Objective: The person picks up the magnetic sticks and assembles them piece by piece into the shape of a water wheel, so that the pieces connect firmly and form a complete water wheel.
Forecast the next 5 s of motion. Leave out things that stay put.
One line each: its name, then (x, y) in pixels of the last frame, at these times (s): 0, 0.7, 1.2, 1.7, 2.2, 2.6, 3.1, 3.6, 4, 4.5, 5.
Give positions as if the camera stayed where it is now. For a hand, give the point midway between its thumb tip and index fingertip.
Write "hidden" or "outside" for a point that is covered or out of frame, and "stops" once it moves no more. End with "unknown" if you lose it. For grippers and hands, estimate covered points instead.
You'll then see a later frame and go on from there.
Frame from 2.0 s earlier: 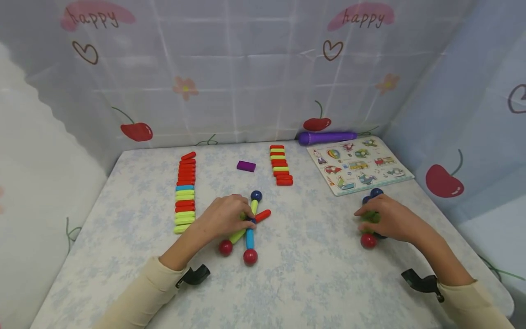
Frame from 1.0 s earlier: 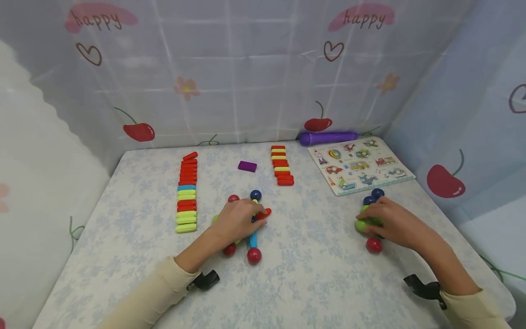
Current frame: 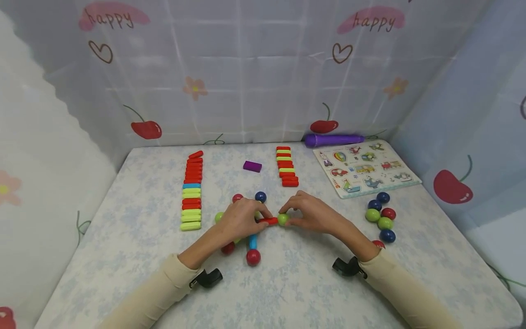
green magnetic ball: (283, 219) (283, 221) (282, 227) (288, 235) (291, 236) (291, 236) (291, 236) (291, 236) (289, 231) (281, 218) (275, 215)
red magnetic stick: (290, 184) (290, 184) (287, 184) (284, 188) (255, 195) (255, 204) (255, 209) (255, 211) (251, 210) (243, 213) (238, 223)
left hand: (273, 222) (254, 225) (254, 226) (258, 231) (249, 206) (245, 209) (246, 211) (242, 215) (240, 217) (232, 224) (249, 210)
right hand: (285, 220) (285, 222) (292, 184) (288, 188) (260, 198) (261, 206) (260, 211) (275, 200) (291, 228) (284, 218) (279, 215)

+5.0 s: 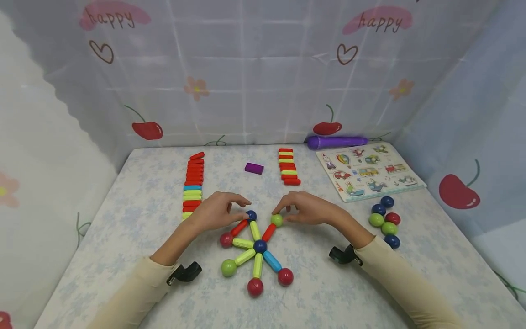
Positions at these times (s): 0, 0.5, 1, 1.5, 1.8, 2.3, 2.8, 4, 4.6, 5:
green magnetic ball: (277, 219) (274, 220) (274, 220) (274, 220) (274, 220) (272, 218) (270, 215) (247, 209) stops
red magnetic stick: (239, 228) (236, 230) (234, 232) (234, 232) (234, 232) (233, 233) (232, 234) (228, 248) (229, 253) (229, 253)
red magnetic stick: (292, 183) (292, 183) (291, 186) (265, 192) (252, 210) (255, 217) (253, 220) (234, 221) (234, 224) (233, 225)
left hand: (250, 214) (250, 219) (247, 219) (247, 219) (247, 219) (245, 220) (245, 220) (226, 231) (247, 213) (246, 213)
right hand: (280, 219) (290, 191) (295, 187) (271, 195) (259, 211) (261, 219) (261, 219) (288, 233) (288, 188) (293, 182)

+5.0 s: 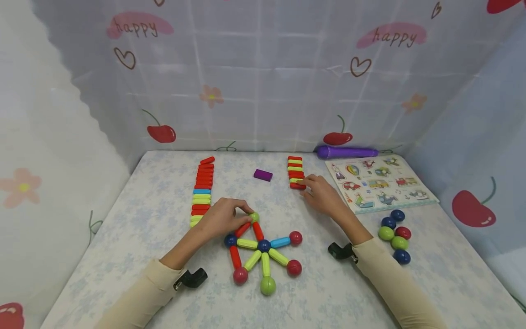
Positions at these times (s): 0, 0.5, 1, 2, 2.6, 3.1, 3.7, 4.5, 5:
magnetic water wheel assembly: (264, 246) (263, 246) (264, 248) (263, 255) (262, 257) (262, 247) (262, 243) (263, 249) (264, 254)
green magnetic ball: (254, 218) (254, 218) (255, 219) (247, 225) (243, 228) (234, 234) (230, 239) (229, 246) (229, 253)
red magnetic stick: (236, 257) (236, 257) (236, 257) (236, 274) (236, 279) (245, 276) (257, 276) (261, 284) (265, 290)
red magnetic stick: (242, 229) (242, 230) (242, 232) (237, 242) (234, 246) (233, 249) (234, 254) (236, 264) (237, 270)
red magnetic stick: (298, 186) (298, 194) (269, 220) (263, 225) (261, 229) (251, 223) (245, 223) (240, 235) (239, 241)
lime green magnetic stick: (296, 181) (296, 181) (296, 181) (296, 181) (296, 181) (296, 181) (296, 183) (267, 216) (262, 226)
left hand: (255, 219) (254, 219) (255, 220) (255, 227) (254, 231) (246, 229) (244, 228) (254, 221) (255, 227)
right hand: (302, 189) (301, 195) (274, 221) (286, 237) (275, 228) (291, 189) (299, 185) (272, 218) (268, 228)

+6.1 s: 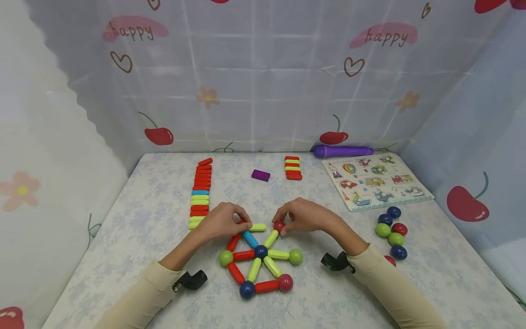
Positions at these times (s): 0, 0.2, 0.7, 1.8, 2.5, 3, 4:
green magnetic ball: (226, 258) (226, 258) (226, 257) (235, 276) (237, 282) (237, 282) (243, 292)
red magnetic stick: (267, 286) (267, 286) (267, 286) (286, 276) (287, 277) (286, 273) (288, 267)
red magnetic stick: (236, 274) (236, 273) (236, 273) (253, 284) (256, 288) (257, 286) (263, 290)
red magnetic stick: (233, 242) (233, 243) (233, 242) (233, 257) (234, 261) (233, 262) (233, 274)
lime green magnetic stick: (257, 228) (257, 228) (259, 225) (245, 229) (244, 234) (241, 235) (232, 243)
red magnetic stick: (294, 177) (294, 177) (294, 177) (293, 176) (286, 197) (265, 221) (257, 224)
left hand: (254, 227) (256, 226) (256, 225) (238, 242) (258, 224) (255, 223) (254, 227)
right hand: (279, 230) (277, 228) (273, 225) (295, 179) (289, 200) (269, 224) (279, 231)

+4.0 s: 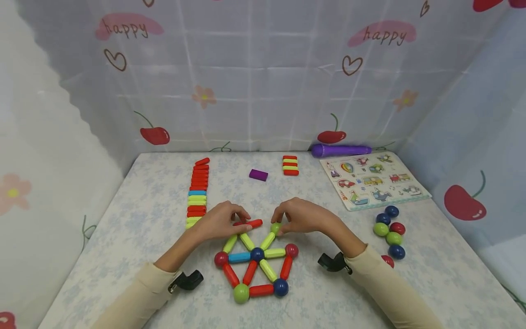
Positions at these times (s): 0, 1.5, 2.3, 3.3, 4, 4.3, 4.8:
green magnetic ball: (241, 293) (250, 295) (260, 287) (262, 288) (277, 286) (283, 283) (286, 281)
red magnetic stick: (286, 268) (288, 258) (282, 243) (281, 242) (283, 239) (284, 236) (284, 234)
red magnetic stick: (261, 291) (269, 285) (275, 273) (275, 272) (285, 268) (289, 264) (291, 261)
red magnetic stick: (231, 275) (236, 281) (242, 280) (243, 282) (257, 287) (262, 285) (266, 283)
lime green magnetic stick: (230, 244) (227, 251) (224, 254) (222, 257) (230, 267) (235, 269) (237, 269)
red magnetic stick: (255, 224) (250, 224) hidden hidden (229, 242) (232, 243) (233, 244)
red magnetic stick: (291, 173) (291, 173) (287, 182) (260, 220) stops
left hand: (252, 227) (263, 225) (255, 218) (255, 220) (256, 223) stops
right hand: (277, 231) (287, 189) (291, 184) (266, 222) (272, 227) (273, 224) (273, 222)

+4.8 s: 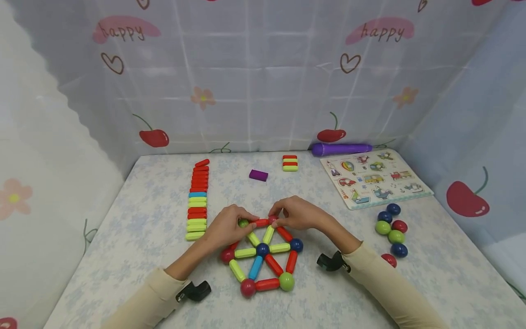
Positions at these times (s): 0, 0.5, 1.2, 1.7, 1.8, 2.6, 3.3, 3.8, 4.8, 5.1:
magnetic water wheel assembly: (262, 249) (267, 243) stops
green magnetic ball: (287, 281) (290, 274) (291, 269) stops
red magnetic stick: (284, 234) (289, 228) (291, 224) (291, 224) (291, 224) (291, 224) (291, 224) hidden hidden hidden
red magnetic stick: (292, 261) (295, 255) stops
red magnetic stick: (267, 284) (272, 276) (272, 271) stops
lime green magnetic stick: (238, 271) (243, 262) (244, 257) stops
red magnetic stick: (233, 245) (241, 232) (244, 227) stops
lime green magnetic stick: (195, 236) (195, 236) (199, 235) (243, 221) (256, 221) (270, 228) stops
green magnetic ball: (383, 228) (383, 228) (383, 228) (383, 228) (383, 228) (382, 226) (341, 209) (272, 220) stops
lime green magnetic stick: (196, 228) (196, 228) (196, 228) (196, 228) (196, 228) (196, 228) hidden hidden (203, 224) (236, 218)
left hand: (259, 224) (238, 215) (202, 239) (242, 224) (256, 225) (271, 232) (236, 244) (237, 244) (206, 228) (236, 223)
right hand: (273, 222) (278, 216) (300, 210) (367, 217) (372, 221) (381, 227) (340, 211) (273, 221) (271, 223) (270, 225)

